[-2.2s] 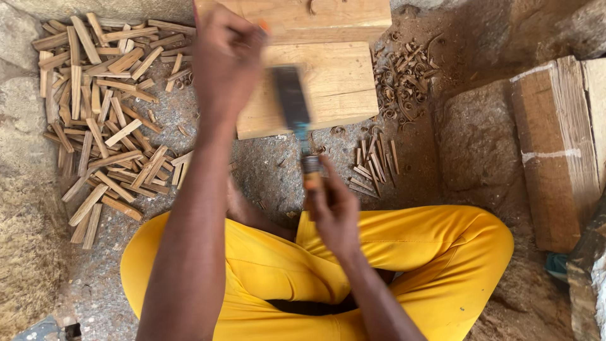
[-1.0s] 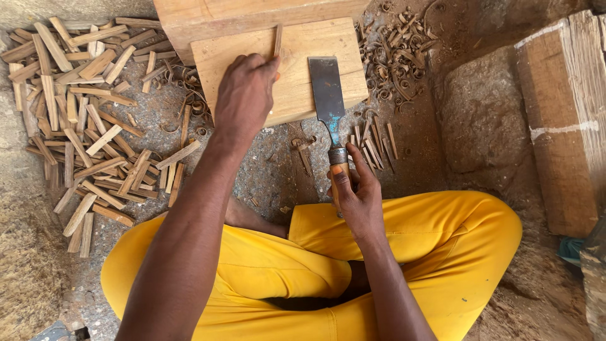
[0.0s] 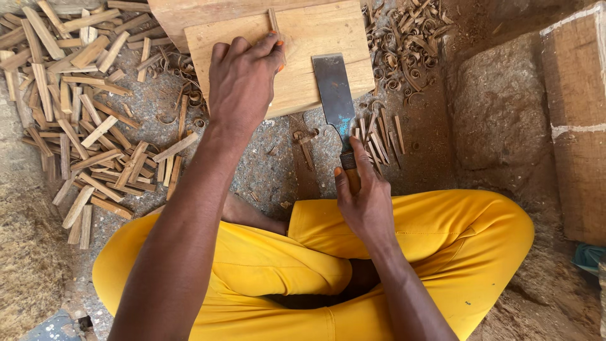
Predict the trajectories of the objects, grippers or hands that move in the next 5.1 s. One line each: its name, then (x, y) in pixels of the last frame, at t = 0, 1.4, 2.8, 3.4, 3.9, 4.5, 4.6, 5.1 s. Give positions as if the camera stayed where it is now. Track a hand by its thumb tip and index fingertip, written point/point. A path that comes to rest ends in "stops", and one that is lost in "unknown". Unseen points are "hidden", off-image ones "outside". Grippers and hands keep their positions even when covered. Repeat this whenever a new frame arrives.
wide flat chisel with wooden handle: (345, 133) (309, 138) (309, 137) (305, 139) (286, 93) (362, 97) (366, 103) (345, 123)
left hand: (271, 63)/(278, 52) (268, 76)/(275, 52) (267, 76)/(275, 54) (270, 89)/(283, 51) (294, 105)/(295, 69) (269, 64)/(267, 41) (276, 69)/(275, 44) (274, 73)/(287, 50)
right hand: (339, 171)/(354, 140) (313, 183)/(320, 149) (313, 185)/(321, 150) (311, 184)/(315, 150) (298, 153)/(301, 126) (357, 135)/(369, 109) (364, 146)/(375, 121) (346, 163)/(356, 139)

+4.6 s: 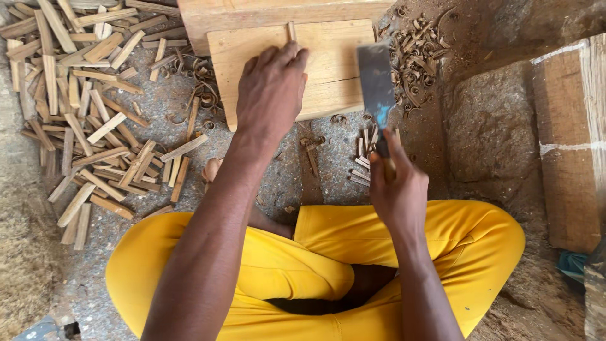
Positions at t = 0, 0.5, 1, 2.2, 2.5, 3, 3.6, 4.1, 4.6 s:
wide flat chisel with wooden handle: (382, 116) (361, 133) (356, 139) (355, 145) (358, 143) (351, 143) (327, 140) stops
left hand: (298, 78)/(298, 54) (293, 81)/(306, 61) (293, 83)/(306, 61) (294, 77)/(297, 60) (287, 76)/(290, 64) (288, 76)/(292, 65) (281, 84)/(292, 62) stops
right hand: (378, 155)/(388, 132) (360, 171)/(369, 148) (354, 178)/(364, 152) (350, 187)/(360, 160) (353, 184)/(363, 156) (351, 184)/(357, 159) (331, 185)/(337, 157) (328, 181)/(334, 153) (327, 185)/(331, 155)

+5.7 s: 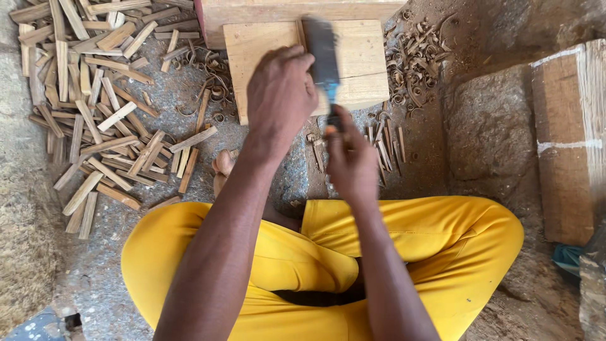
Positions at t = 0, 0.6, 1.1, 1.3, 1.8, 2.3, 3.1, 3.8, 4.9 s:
wide flat chisel with wooden handle: (330, 91) (350, 122) (364, 114) (363, 121) (340, 142) (329, 140) (326, 139) (303, 108) (348, 122)
thin wooden stick: (303, 43) (295, 46) (294, 45) (298, 45) (299, 44) (298, 44) (291, 36) (291, 36) (292, 48)
left hand: (300, 75)/(307, 56) (287, 75)/(294, 58) (293, 75)/(297, 59) (298, 71)/(302, 59) (287, 86)/(300, 61) (290, 83)/(300, 60) (284, 85)/(298, 52) (307, 95)/(301, 93) (287, 75)/(291, 62)
right hand: (331, 132)/(336, 108) (353, 161)/(359, 139) (363, 151)/(369, 131) (363, 159)/(370, 138) (345, 184)/(346, 161) (335, 181)/(340, 156) (332, 178)/(334, 152) (308, 153)/(310, 144) (352, 159)/(356, 139)

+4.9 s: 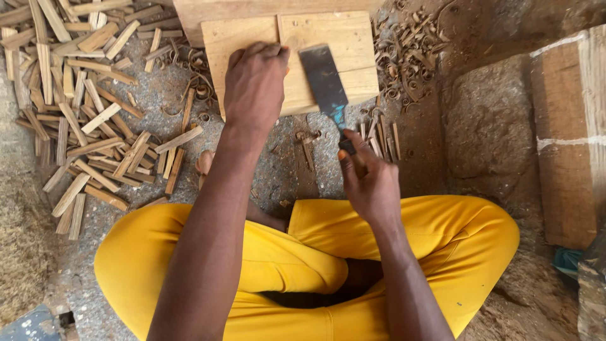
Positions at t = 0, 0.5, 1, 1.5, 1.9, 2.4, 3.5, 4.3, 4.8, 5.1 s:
wide flat chisel with wooden handle: (338, 116) (331, 133) (319, 129) (318, 127) (314, 127) (293, 83) (321, 129) (306, 105) (296, 83) (320, 87)
left hand: (277, 67)/(281, 53) (269, 65)/(283, 51) (270, 63)/(284, 47) (273, 67)/(284, 45) (298, 99)/(296, 85) (291, 80)/(296, 61) (268, 72)/(285, 48) (296, 90)/(296, 64) (283, 66)/(290, 35) (277, 70)/(281, 38)
right hand: (342, 155)/(347, 134) (329, 172)/(338, 144) (325, 173)/(329, 144) (323, 170)/(325, 141) (319, 167)/(320, 139) (299, 129)/(302, 103) (327, 172)/(331, 145) (311, 152)/(320, 127) (296, 125)/(306, 99) (319, 131)/(327, 109)

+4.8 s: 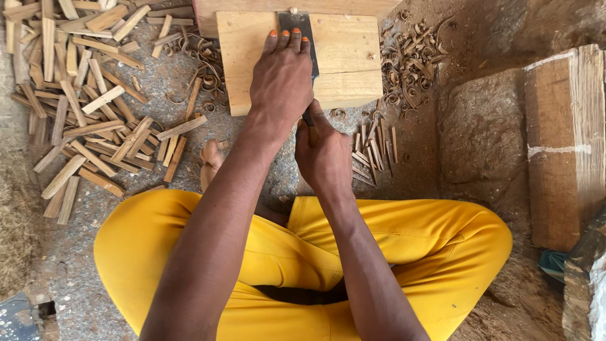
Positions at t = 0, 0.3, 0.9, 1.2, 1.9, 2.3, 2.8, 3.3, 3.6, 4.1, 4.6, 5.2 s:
wide flat chisel with wooden handle: (306, 83) (331, 88) (343, 135) (343, 133) (341, 130) (341, 129) (336, 129) (326, 107) (312, 90) (346, 123) (333, 132) (330, 131)
thin wooden stick: (297, 32) (300, 33) (292, 36) (288, 36) (296, 36) (296, 35) (300, 38) (301, 31) (301, 36) stops
left hand: (293, 66)/(303, 37) (287, 69)/(294, 39) (288, 68)/(301, 44) (279, 69)/(290, 45) (292, 66)/(300, 48) (291, 65)/(301, 40) (277, 67)/(299, 44) (276, 73)/(303, 39) (284, 85)/(309, 54) (274, 76)/(303, 42) (277, 77)/(301, 46) (281, 75)/(301, 44)
right hand: (305, 124)/(316, 99) (328, 130)/(335, 110) (342, 173)/(350, 153) (342, 171)/(349, 150) (338, 169)/(346, 147) (340, 168)/(348, 149) (338, 169)/(344, 148) (329, 146)/(329, 125) (313, 131)/(317, 107) (349, 162)/(353, 144) (338, 171)/(343, 150) (336, 172)/(340, 149)

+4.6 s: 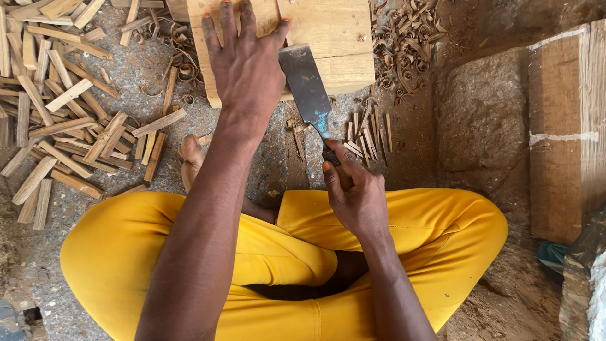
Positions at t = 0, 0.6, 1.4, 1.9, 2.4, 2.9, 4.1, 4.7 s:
wide flat chisel with wooden handle: (320, 122) (318, 121) (322, 118) (324, 118) (303, 98) (290, 50) (326, 120) (318, 116)
left hand: (259, 63)/(284, 27) (263, 60)/(283, 24) (265, 56)/(282, 23) (268, 55)/(283, 21) (306, 90)/(306, 69) (289, 52)/(302, 36) (271, 52)/(282, 32) (251, 56)/(280, 30)
right hand: (326, 165)/(332, 141) (325, 166)/(328, 140) (330, 159)/(334, 138) (334, 156)/(337, 134) (315, 149)/(320, 122) (292, 111)/(301, 85) (331, 162)/(337, 138) (323, 156)/(328, 134)

